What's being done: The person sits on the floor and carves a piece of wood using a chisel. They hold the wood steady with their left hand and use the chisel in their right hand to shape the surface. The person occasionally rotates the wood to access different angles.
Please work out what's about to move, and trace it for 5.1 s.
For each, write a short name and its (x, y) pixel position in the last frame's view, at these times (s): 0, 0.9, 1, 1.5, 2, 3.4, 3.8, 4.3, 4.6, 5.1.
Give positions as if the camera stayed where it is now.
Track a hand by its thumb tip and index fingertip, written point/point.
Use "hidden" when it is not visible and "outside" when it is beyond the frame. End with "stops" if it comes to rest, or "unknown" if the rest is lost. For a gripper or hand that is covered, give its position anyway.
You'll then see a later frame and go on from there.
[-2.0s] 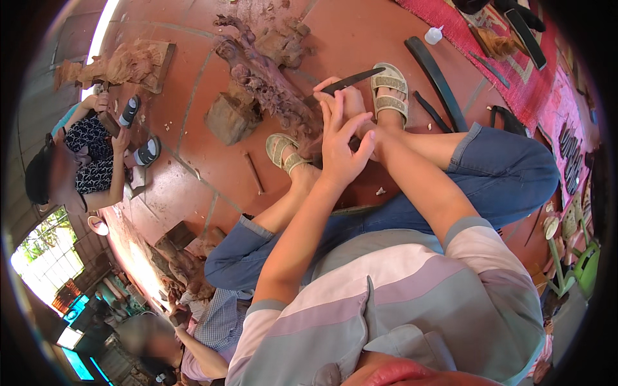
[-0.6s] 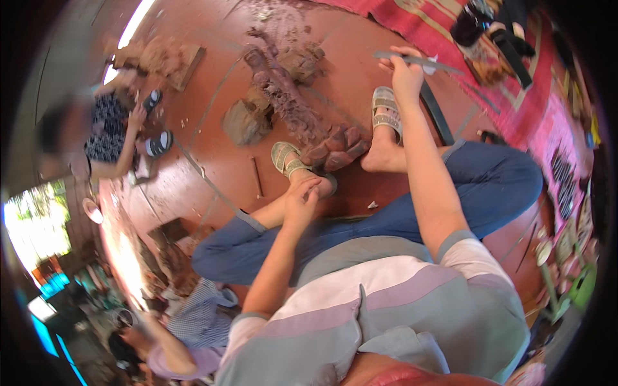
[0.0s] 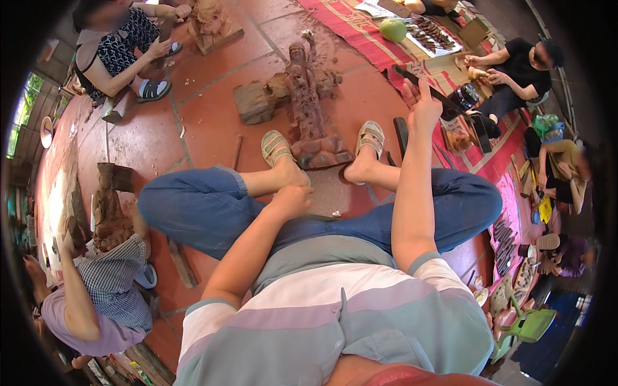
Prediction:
flat metal carving chisel: (430, 91) (455, 113) (455, 113) (440, 115) (444, 134) (448, 164) (445, 173) (446, 173) (442, 173) (439, 177)
carved wooden statue: (308, 108) (308, 108) (308, 108) (308, 108) (308, 108) (340, 118) (356, 140) (355, 132) (365, 131) (393, 137)
left hand: (308, 203)/(310, 193) (154, 212)/(150, 195) (97, 203)/(95, 187) (137, 176)/(155, 160) (239, 88)/(234, 79) (371, 75)/(368, 59) (403, 97)/(390, 75) (394, 95)/(381, 79) (395, 100)/(388, 82) (408, 106)/(398, 83)
right hand: (422, 77)/(419, 78) (453, 103)/(451, 101) (451, 102)/(449, 100) (437, 108)/(435, 105) (435, 121)/(433, 120) (450, 158)/(443, 153) (451, 168)/(443, 163) (454, 171)/(446, 167) (451, 170)/(441, 165) (452, 177)/(436, 167)

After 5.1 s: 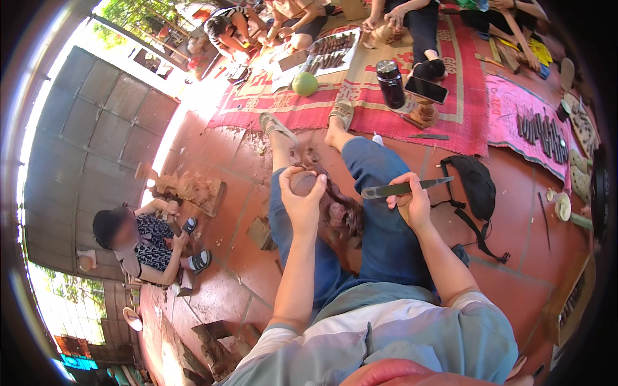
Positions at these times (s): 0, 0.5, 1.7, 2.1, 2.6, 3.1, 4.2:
flat metal carving chisel: (406, 187) (404, 190) (367, 216) (371, 210) (381, 209) (392, 205) (382, 206)
carved wooden statue: (333, 207) (315, 204) (296, 221) (298, 215) stops
rough wooden block: (261, 230) (261, 230) (261, 230) (261, 230) (261, 230) (277, 210) (278, 189)
left hand: (322, 177)/(301, 169) (287, 186)/(273, 187) (264, 218)/(267, 209) (278, 235)/(287, 226) (290, 232)/(273, 227) (262, 225)/(253, 230) (302, 232)/(302, 228)
right hand: (416, 174)/(396, 182) (415, 177)/(395, 184) (367, 206)/(357, 212) (374, 201)/(364, 207) (382, 200)/(374, 206) (394, 195)/(387, 204) (380, 197)/(373, 203)

